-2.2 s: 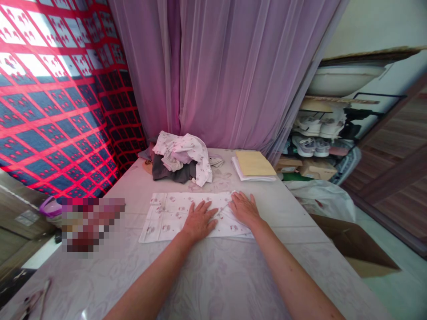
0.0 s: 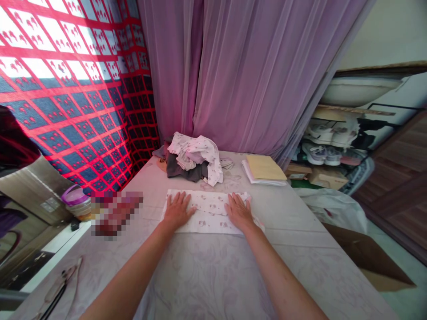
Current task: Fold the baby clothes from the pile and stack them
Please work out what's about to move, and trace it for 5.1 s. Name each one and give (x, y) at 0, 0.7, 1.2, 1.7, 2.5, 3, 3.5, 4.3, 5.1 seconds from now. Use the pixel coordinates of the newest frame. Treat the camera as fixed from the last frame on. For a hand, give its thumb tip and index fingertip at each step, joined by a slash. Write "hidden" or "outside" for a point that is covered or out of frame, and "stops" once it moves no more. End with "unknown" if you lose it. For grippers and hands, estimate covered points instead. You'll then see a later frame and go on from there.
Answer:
white printed baby shirt with pink collar: (211, 212) (210, 211) (211, 212) (212, 212) (211, 213) (211, 213) (218, 210) (234, 207) (236, 211)
left hand: (197, 207)/(193, 196) (189, 231)/(190, 215) (168, 212)/(163, 208) (169, 208)/(165, 201) (169, 203)/(163, 209) (178, 201)/(173, 204) (188, 198)/(186, 194) (211, 202)/(212, 198) (223, 213)/(219, 212)
right hand: (226, 205)/(227, 196) (218, 212)/(217, 206) (223, 221)/(220, 214) (224, 221)/(221, 215) (224, 221)/(220, 215) (217, 219)/(213, 209) (194, 191)/(192, 188) (240, 200)/(237, 192) (243, 199)/(242, 191)

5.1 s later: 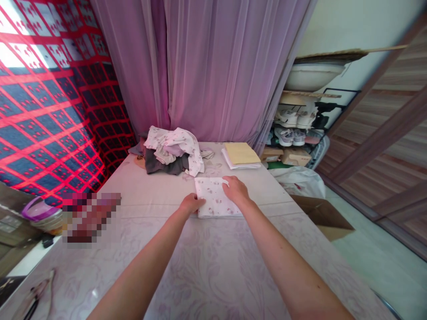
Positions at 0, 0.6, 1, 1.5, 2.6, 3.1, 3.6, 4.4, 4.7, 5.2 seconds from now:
white printed baby shirt with pink collar: (218, 197) (184, 173) (189, 197) (189, 202) (206, 199) stops
left hand: (205, 201)/(202, 200) (185, 167)/(188, 161) (202, 221)/(199, 216) (192, 218)/(188, 202) (189, 184)/(187, 171) (205, 218)/(205, 203) (205, 210)/(204, 199) (201, 200)/(199, 188) (201, 209)/(199, 197) (191, 221)/(190, 209)
right hand: (223, 185)/(222, 178) (222, 169)/(219, 166) (220, 187)/(217, 185) (209, 194)/(211, 193) (225, 205)/(227, 196) (224, 209)/(226, 200) (209, 209)/(210, 198) (211, 194)/(214, 184) (209, 204)/(210, 194) (227, 209)/(225, 201)

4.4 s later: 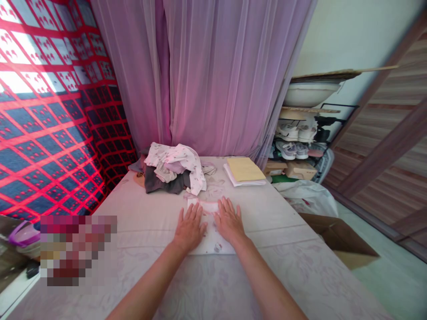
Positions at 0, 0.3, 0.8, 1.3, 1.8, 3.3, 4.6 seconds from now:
white printed baby shirt with pink collar: (210, 227) (208, 225) (210, 225) (210, 225) (210, 225) (222, 227) (218, 228)
left hand: (204, 223)/(201, 209) (204, 234)/(201, 219) (193, 250)/(191, 234) (186, 257)/(186, 245) (186, 259)/(185, 257) (166, 230)/(168, 227) (155, 223)/(159, 220)
right hand: (215, 215)/(217, 204) (213, 228)/(213, 215) (234, 235)/(230, 224) (238, 238)/(237, 233) (236, 240)/(237, 237) (191, 216)/(191, 206) (203, 222)/(204, 209)

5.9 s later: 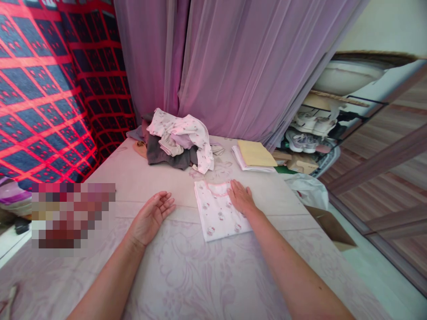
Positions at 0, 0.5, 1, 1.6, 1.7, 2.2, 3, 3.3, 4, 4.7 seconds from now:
right hand: (229, 189)/(230, 181) (225, 202)/(224, 191) (231, 209)/(227, 199) (217, 208)/(216, 194) (214, 210)/(214, 196) (203, 214)/(203, 199) (218, 211)/(217, 199) (223, 217)/(220, 205) (212, 237)/(209, 235) (209, 209)/(210, 211)

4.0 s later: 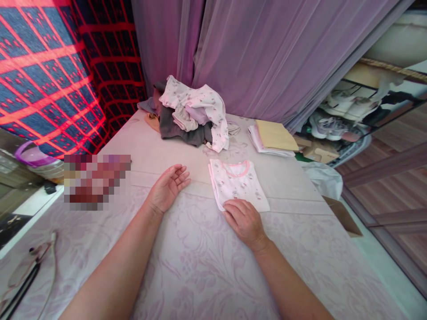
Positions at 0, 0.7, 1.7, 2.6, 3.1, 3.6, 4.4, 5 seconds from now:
white printed baby shirt with pink collar: (237, 185) (237, 185) (237, 185) (238, 187) (233, 188) (237, 187) (291, 113) (277, 130)
left hand: (175, 169)/(180, 167) (176, 168)/(180, 167) (176, 168)/(180, 167) (176, 168)/(180, 166) (204, 189)/(202, 186) (215, 184)/(212, 184) (275, 108)/(272, 98) (267, 132)/(267, 124)
right hand: (226, 211)/(222, 209) (223, 185)/(223, 188) (219, 181)/(219, 186) (212, 182)/(211, 171) (255, 193)/(258, 196) unknown

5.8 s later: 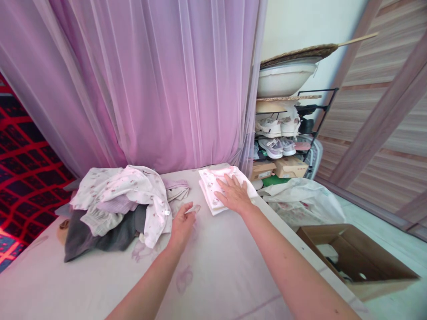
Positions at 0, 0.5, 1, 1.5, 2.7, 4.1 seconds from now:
white printed baby pants: (137, 188) (137, 188) (139, 189) (106, 214) (138, 231) (180, 238)
left hand: (195, 211)/(192, 204) (152, 260)/(155, 250) (158, 263)/(161, 245) outside outside outside/(59, 311)
right hand: (218, 192)/(218, 181) (217, 203)/(214, 199) (210, 281)/(203, 273) (212, 285)/(206, 274) (151, 285)/(152, 272) (131, 255)/(129, 259)

